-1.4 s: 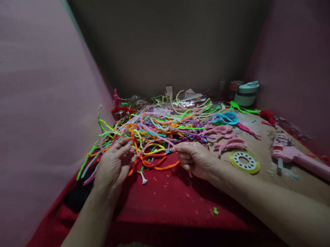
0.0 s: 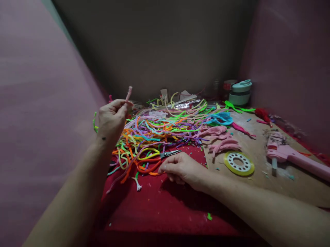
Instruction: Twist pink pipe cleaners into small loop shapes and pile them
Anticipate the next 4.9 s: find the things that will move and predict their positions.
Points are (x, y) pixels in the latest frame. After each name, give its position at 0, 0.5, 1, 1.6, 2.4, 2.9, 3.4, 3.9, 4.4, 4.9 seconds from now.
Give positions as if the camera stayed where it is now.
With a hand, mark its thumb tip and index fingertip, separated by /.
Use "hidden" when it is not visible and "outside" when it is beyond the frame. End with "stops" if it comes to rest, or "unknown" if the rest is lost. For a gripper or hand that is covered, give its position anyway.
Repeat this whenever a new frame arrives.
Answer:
light pink pipe cleaner: (145, 129) (144, 120) (146, 121) (145, 122) (161, 118) (151, 105) (134, 119) hidden hidden hidden
pliers with red and yellow handles: (159, 157) (159, 157) (159, 157) (159, 157) (159, 157) (159, 157) (159, 157) (159, 157) (161, 146) (156, 142)
right hand: (161, 170)/(160, 175) (160, 173)/(160, 179) (160, 175)/(162, 180) (159, 175)/(161, 180) (160, 175)/(159, 180) (160, 176)/(162, 181) (160, 177)/(162, 182) (174, 148)/(185, 159) (160, 178)/(176, 183) (157, 186)/(172, 189)

